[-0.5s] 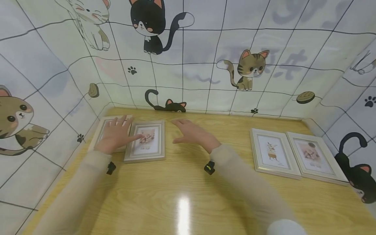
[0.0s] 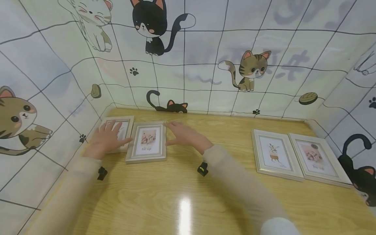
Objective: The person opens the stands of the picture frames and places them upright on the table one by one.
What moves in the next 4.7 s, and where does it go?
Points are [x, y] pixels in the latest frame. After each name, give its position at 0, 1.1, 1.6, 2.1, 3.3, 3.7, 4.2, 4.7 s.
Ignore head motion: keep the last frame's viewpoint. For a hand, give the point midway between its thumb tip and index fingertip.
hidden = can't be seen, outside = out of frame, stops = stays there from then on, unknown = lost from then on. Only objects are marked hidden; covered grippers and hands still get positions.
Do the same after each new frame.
light wooden picture frame with pink flower photo: [147, 142] [147, 142] [147, 142] [147, 142] [154, 136] [155, 134] [156, 134] [159, 131]
left hand: [129, 130] [129, 141] [128, 154] [130, 156] [137, 151] [138, 149] [138, 146] [141, 144]
right hand: [167, 133] [166, 136] [171, 139] [173, 146] [173, 144] [174, 140] [175, 139] [178, 137]

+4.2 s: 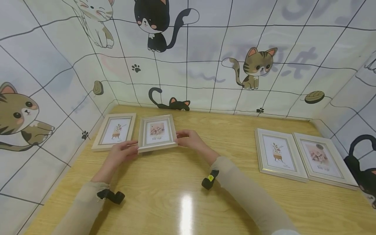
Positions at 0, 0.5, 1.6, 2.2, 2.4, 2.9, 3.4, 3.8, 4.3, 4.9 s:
light wooden picture frame with pink flower photo: [157, 133] [160, 130] [168, 115] [172, 111] [172, 110] [172, 111] [171, 112] [170, 113] [172, 111] [173, 111]
left hand: [139, 144] [143, 142] [151, 130] [154, 128] [155, 129] [156, 128] [157, 126] [164, 124] stops
right hand: [177, 137] [180, 135] [189, 126] [193, 125] stops

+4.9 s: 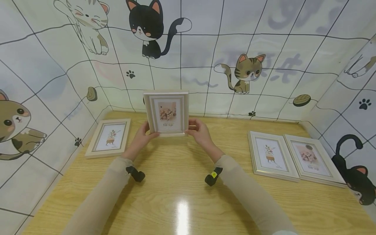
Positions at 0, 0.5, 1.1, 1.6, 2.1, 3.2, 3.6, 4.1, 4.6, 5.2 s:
light wooden picture frame with pink flower photo: [167, 115] [169, 114] [172, 114] [173, 114] [174, 116] [179, 119] [182, 121] [184, 123] stops
left hand: [158, 126] [157, 127] [158, 130] [159, 131] [161, 134] [168, 141] [173, 143] [177, 146] stops
right hand: [188, 126] [189, 126] [191, 126] [193, 125] [194, 123] [193, 121] [193, 121] [193, 121] [192, 120] [197, 115]

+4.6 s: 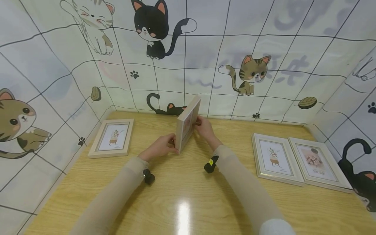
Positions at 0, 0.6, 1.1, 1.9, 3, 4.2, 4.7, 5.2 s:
left hand: [180, 148] [181, 149] [182, 148] [185, 149] [184, 148] [186, 138] stops
right hand: [195, 121] [201, 116] [197, 116] [191, 124] stops

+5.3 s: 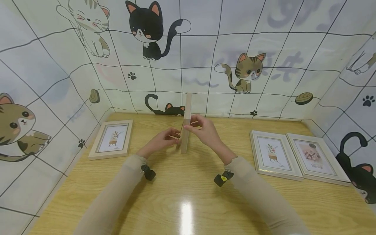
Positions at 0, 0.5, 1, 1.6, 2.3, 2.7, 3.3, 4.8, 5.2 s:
left hand: [181, 137] [179, 136] [177, 134] [174, 132] [172, 130] [172, 132] [174, 133] [181, 147] [181, 148]

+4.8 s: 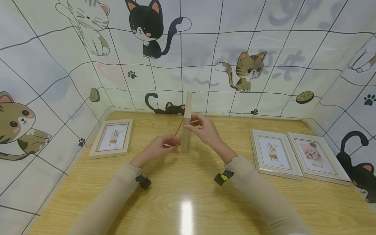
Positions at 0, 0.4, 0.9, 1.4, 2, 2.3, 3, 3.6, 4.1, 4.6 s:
right hand: [188, 123] [188, 123] [188, 123] [188, 123] [188, 123] [188, 123] [188, 124] [198, 123] [205, 118] [205, 118]

